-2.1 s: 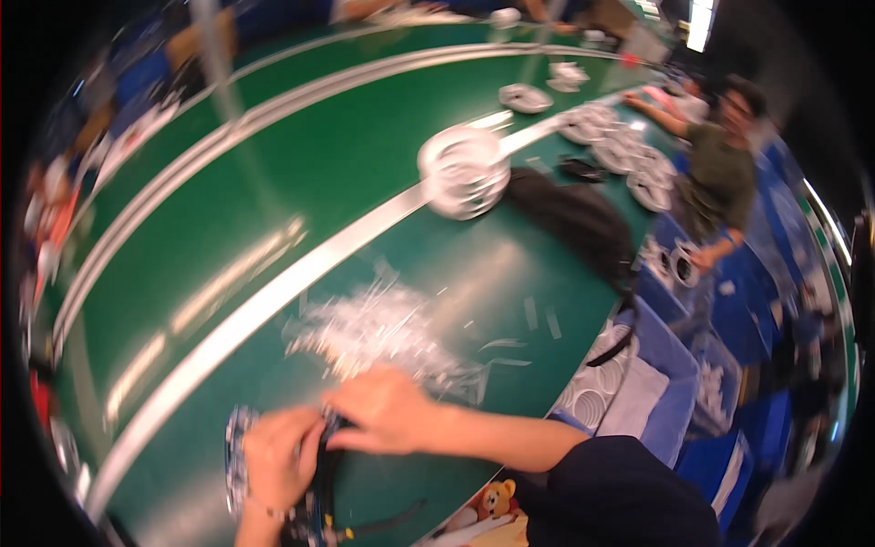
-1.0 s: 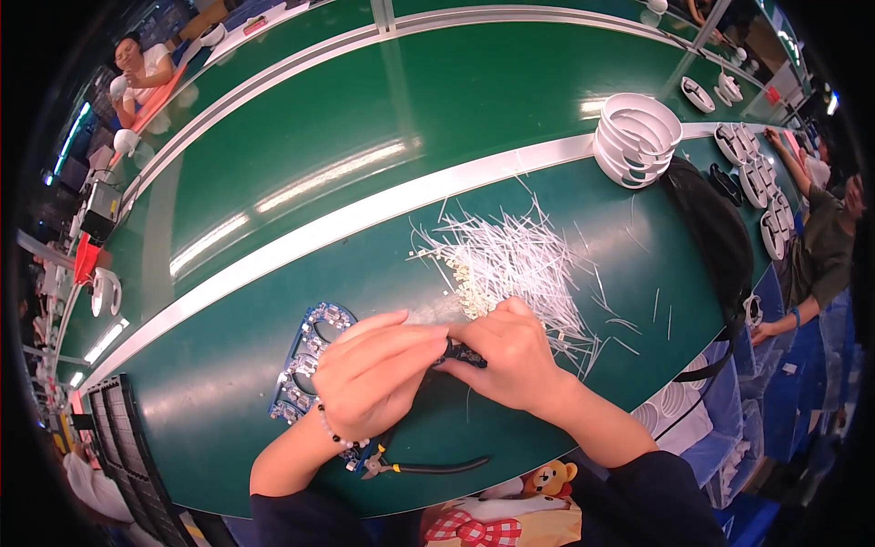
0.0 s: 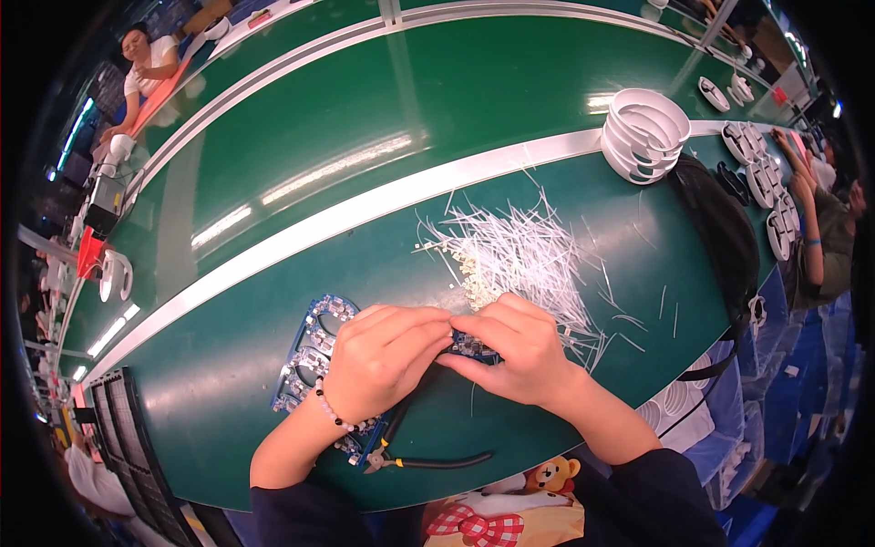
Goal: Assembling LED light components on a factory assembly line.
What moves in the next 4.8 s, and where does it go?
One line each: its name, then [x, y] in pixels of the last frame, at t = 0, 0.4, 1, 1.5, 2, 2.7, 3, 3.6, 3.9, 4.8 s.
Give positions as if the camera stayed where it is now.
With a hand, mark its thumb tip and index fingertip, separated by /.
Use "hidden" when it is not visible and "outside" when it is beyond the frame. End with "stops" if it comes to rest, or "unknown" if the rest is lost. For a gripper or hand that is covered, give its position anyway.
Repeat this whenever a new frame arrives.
small curved blue circuit board strip: [462, 345] [466, 340] [436, 351] [409, 353] [406, 338] [353, 326] [271, 325] [214, 365] [207, 362] [206, 375]
left hand: [443, 344]/[445, 327] [443, 339]/[442, 327] [426, 372]/[423, 332] [384, 367]/[384, 337] [362, 351]/[369, 317] [333, 360]/[344, 328] [246, 345]/[251, 331] [211, 376]/[208, 367] [222, 364]/[206, 351] [314, 315]/[308, 311]
right hand: [453, 354]/[459, 323] [452, 352]/[465, 321] [445, 359]/[446, 330] [435, 353]/[443, 349] [443, 319]/[448, 308] [454, 323]/[460, 315] [450, 345]/[452, 337] [460, 355]/[457, 350] [473, 336]/[470, 331] [426, 414]/[402, 370]

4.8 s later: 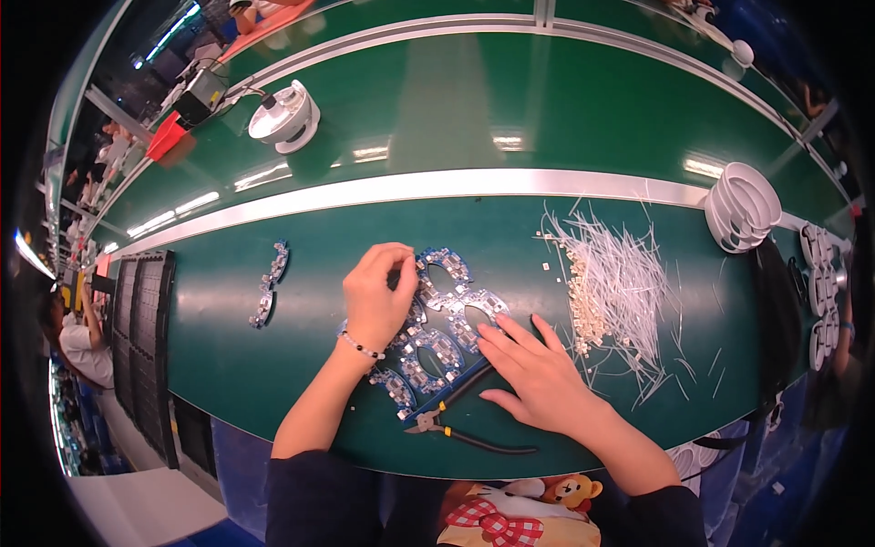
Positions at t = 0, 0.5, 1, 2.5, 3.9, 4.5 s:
left hand: [414, 265]/[410, 259] [453, 283]/[457, 260] [428, 263]/[426, 258] [445, 275]/[441, 268] [457, 298]/[451, 289] [458, 290]/[454, 283]

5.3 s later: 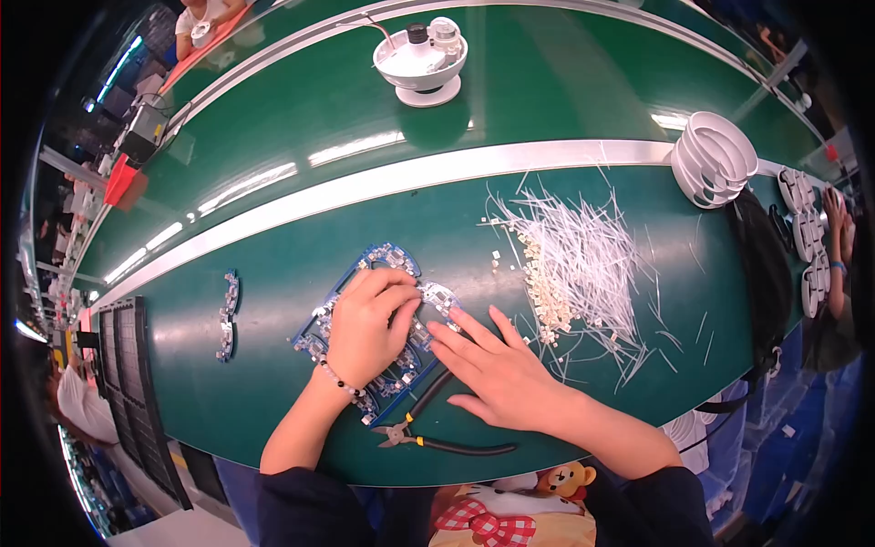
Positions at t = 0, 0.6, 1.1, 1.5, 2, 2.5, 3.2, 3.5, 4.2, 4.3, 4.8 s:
black and yellow cutting pliers: [421, 431] [421, 431] [421, 431] [479, 379] [515, 5] [529, 12] [549, 26] [577, 21] [676, 237] [679, 245] [681, 237]
left hand: [414, 304]/[415, 296] [453, 328]/[455, 302] [393, 294]/[393, 268] [381, 284]/[388, 274] [386, 302]/[391, 292] [372, 308]/[378, 300] [369, 312]/[374, 299] [370, 316]/[375, 302] [498, 102]/[518, 98] [581, 56]/[591, 49] [586, 63]/[581, 56]
right hand: [458, 399]/[438, 346] [450, 469]/[427, 416] [502, 454]/[441, 398] [482, 410]/[446, 375] [582, 13]/outside [534, 0]/outside [548, 14]/[544, 11] [593, 14]/[583, 10] [633, 278]/[625, 235] [638, 286]/[629, 246] [659, 276]/[635, 238]

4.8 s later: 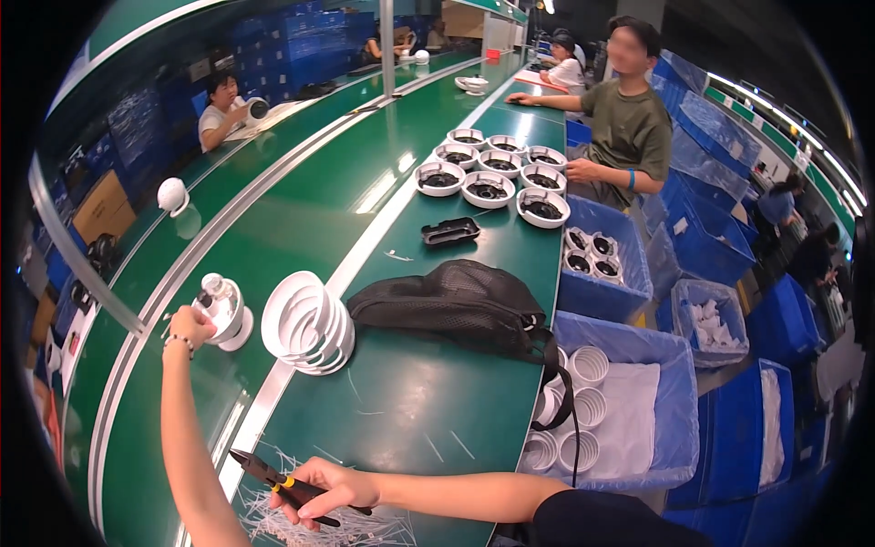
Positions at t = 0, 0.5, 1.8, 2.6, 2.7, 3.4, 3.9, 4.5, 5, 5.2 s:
black and yellow cutting pliers: [284, 487] [296, 480] outside stops
left hand: [212, 332]/[207, 330] [205, 339]/[203, 337] outside outside outside outside outside outside outside outside
right hand: [306, 516]/[276, 507] [321, 509]/[286, 501] outside outside outside outside outside outside unknown

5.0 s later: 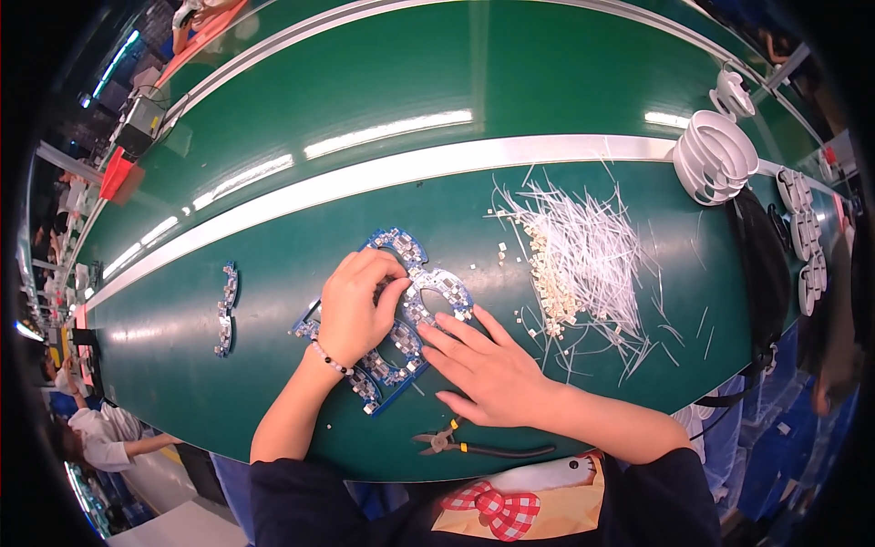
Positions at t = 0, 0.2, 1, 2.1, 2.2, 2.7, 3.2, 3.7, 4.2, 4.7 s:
left hand: [401, 281]/[396, 278] [392, 267]/[387, 265] [378, 292]/[386, 286] [393, 288]/[399, 282] [408, 290]/[416, 280] [404, 292]/[411, 283] [404, 288]/[407, 284] [435, 298]/[439, 287] [430, 290]/[429, 284] [407, 313]/[412, 303]

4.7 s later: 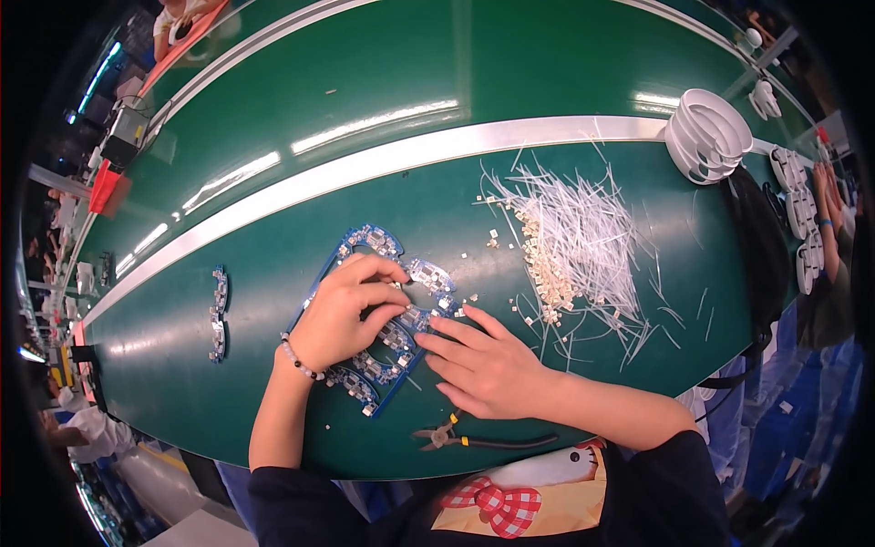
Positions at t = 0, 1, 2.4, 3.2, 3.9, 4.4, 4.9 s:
blue circuit board panel: [372, 319] [372, 319] [368, 307] [364, 328] [371, 343] [371, 343] [361, 343]
left hand: [399, 309]/[404, 298] [430, 316]/[442, 303] [415, 316]/[431, 309] [421, 336]/[441, 328] [396, 361]/[405, 352] [384, 360]/[385, 355] [419, 377]/[424, 364]
right hand: [446, 389]/[435, 362] [445, 389]/[432, 364] [431, 383]/[420, 363] [429, 398]/[422, 380] [454, 377]/[438, 352] stops

